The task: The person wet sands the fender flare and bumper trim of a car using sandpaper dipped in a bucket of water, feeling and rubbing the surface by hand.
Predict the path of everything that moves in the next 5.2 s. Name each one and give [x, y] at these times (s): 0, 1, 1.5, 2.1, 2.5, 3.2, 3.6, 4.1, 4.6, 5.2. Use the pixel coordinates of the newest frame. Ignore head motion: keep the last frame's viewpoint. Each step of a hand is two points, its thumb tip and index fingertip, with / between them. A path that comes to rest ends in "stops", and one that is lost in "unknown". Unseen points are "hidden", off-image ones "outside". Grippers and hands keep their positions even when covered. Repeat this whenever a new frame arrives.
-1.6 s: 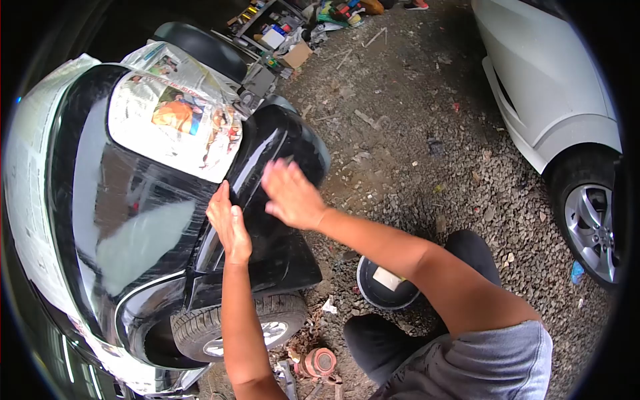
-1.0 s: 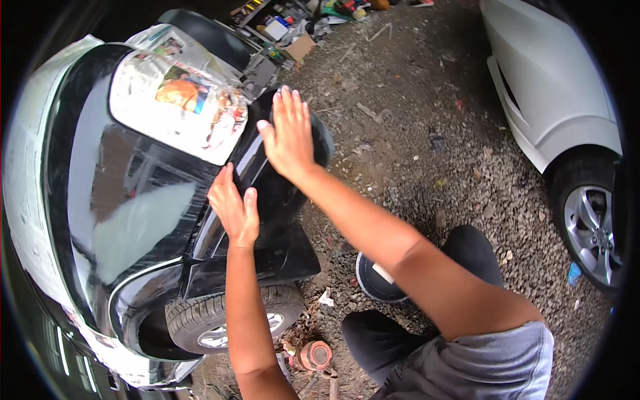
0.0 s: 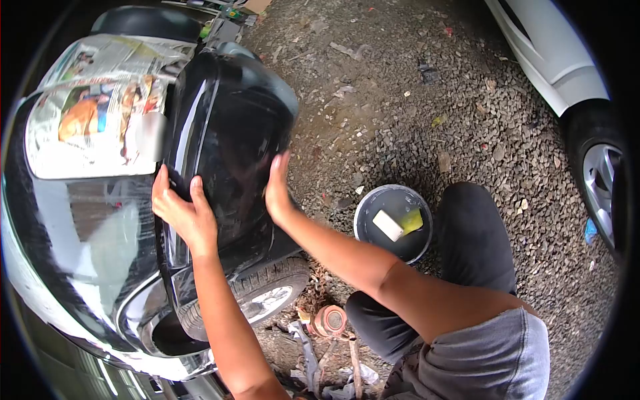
dark sandpaper sheet: hidden [295, 143] [271, 193] hidden hidden hidden [392, 219] [372, 228] [385, 226] [195, 241]
left hand: [197, 177]/[163, 167] [199, 174]/[167, 169] [198, 174]/[167, 169] [197, 175]/[164, 167] [194, 180]/[159, 171] [188, 193]/[156, 182] [404, 240]/[381, 215] [380, 233]/[379, 228] [380, 231]/[381, 227] [377, 247]/[367, 256]
right hand: [276, 156]/[285, 152] [309, 126]/[286, 126] [282, 176]/[267, 178] [248, 145]/[275, 112] [216, 128]/[227, 77] [254, 178]/[232, 139] [388, 224]/[387, 215] [373, 234]/[374, 219] [385, 232]/[384, 228] [203, 239]/[196, 241]

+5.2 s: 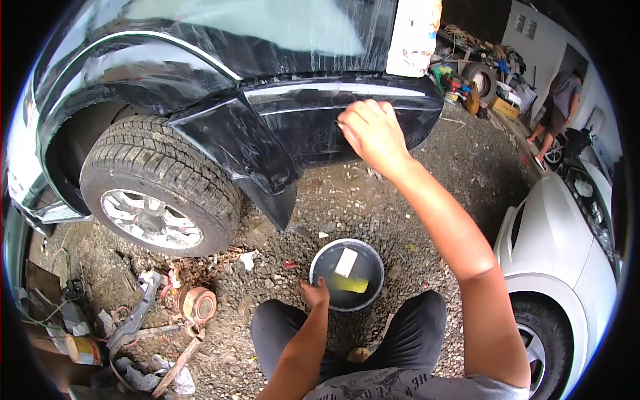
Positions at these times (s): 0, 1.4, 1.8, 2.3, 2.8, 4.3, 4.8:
dark sandpaper sheet: [340, 122] [403, 114] [408, 114] [414, 113] [420, 113] [399, 113] hidden
right hand: [345, 129]/[345, 124] [410, 118]/[404, 109] [272, 124]/[270, 121] [453, 118]/[448, 111] [430, 119]/[426, 114] [404, 121]/[402, 115] [434, 133]/[434, 128]

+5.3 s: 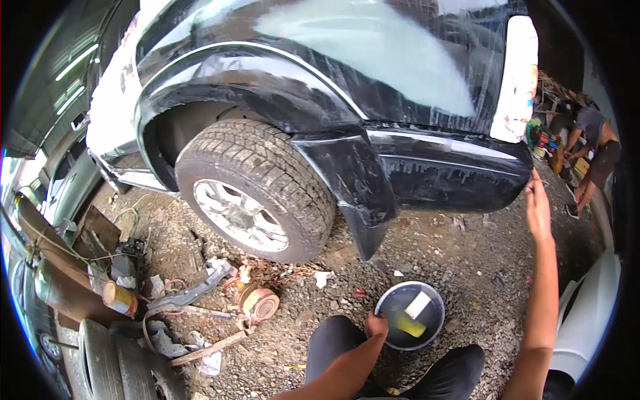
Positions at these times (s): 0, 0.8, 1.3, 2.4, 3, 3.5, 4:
dark sandpaper sheet: hidden hidden [450, 293] [462, 314] [461, 314] [454, 318] [455, 318]
left hand: [382, 313]/[375, 314] [381, 312]/[375, 312] [382, 310]/[374, 307] [406, 331]/[404, 326] [406, 324]/[401, 320] [414, 323]/[407, 320] [410, 315]/[402, 314]
right hand: [530, 190]/[531, 184] [511, 196]/[514, 190] [443, 291]/[451, 286] [462, 314]/[469, 312] stops

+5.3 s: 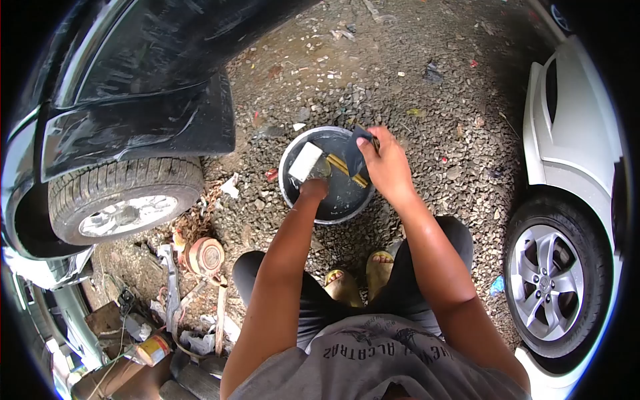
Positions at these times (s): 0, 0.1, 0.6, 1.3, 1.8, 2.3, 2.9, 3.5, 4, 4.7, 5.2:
dark sandpaper sheet: [358, 150] [366, 157] [374, 165] [371, 157] [376, 169] [362, 146] [315, 177] [310, 251] hidden outside [153, 395]
left hand: [322, 189]/[319, 188] [328, 177]/[325, 173] [346, 181]/[345, 179] [330, 168]/[328, 165] [337, 168]/[334, 164] [313, 183]/[307, 175] [297, 175]/[295, 170] [277, 254]/[272, 251] unknown
right hand: [363, 139]/[371, 133] [370, 147]/[377, 142] [380, 160]/[387, 153] [372, 148]/[379, 148] [380, 158]/[388, 158] [357, 145]/[365, 140] [316, 170]/[323, 159] [329, 231]/[339, 223] unknown

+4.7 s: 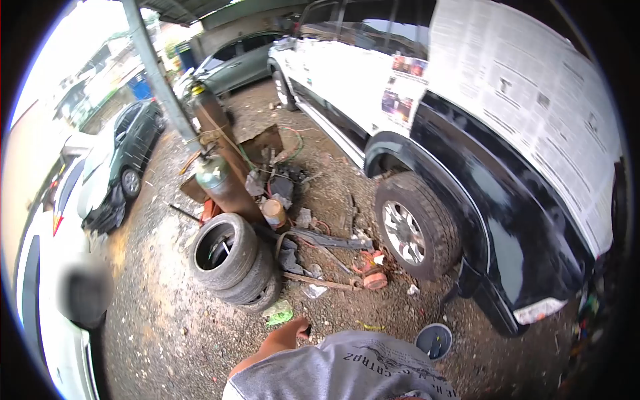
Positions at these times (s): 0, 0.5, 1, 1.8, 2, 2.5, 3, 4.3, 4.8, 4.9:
dark sandpaper sheet: [307, 329] [351, 293] [396, 251] hidden hidden hidden hidden hidden hidden hidden
left hand: [309, 323]/[309, 325] [331, 324]/[328, 329] [393, 241]/[395, 246] [423, 151]/[411, 151] [423, 152]/[411, 150] [425, 159]/[416, 152] [419, 144]/[409, 138] [411, 154]/[404, 149] [413, 148]/[406, 141] [413, 149]/[407, 142]
right hand: [431, 365]/[431, 365] [435, 342]/[435, 342] [502, 254]/[502, 247] [520, 190]/[526, 177] [516, 189]/[524, 178] stops

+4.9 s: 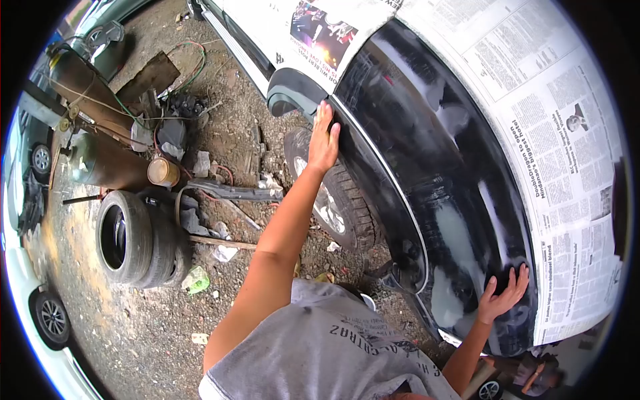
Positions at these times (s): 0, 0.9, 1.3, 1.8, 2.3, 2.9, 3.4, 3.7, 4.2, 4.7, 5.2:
left hand: [337, 125]/[328, 104] [340, 141]/[321, 135] [341, 143]/[322, 136] [337, 144]/[319, 134] [308, 114]/[297, 107] [310, 119]/[301, 107] [338, 141]/[322, 132] [320, 119]/[309, 117] [317, 117]/[308, 114] [325, 130]/[312, 127] [361, 169]/[336, 155]

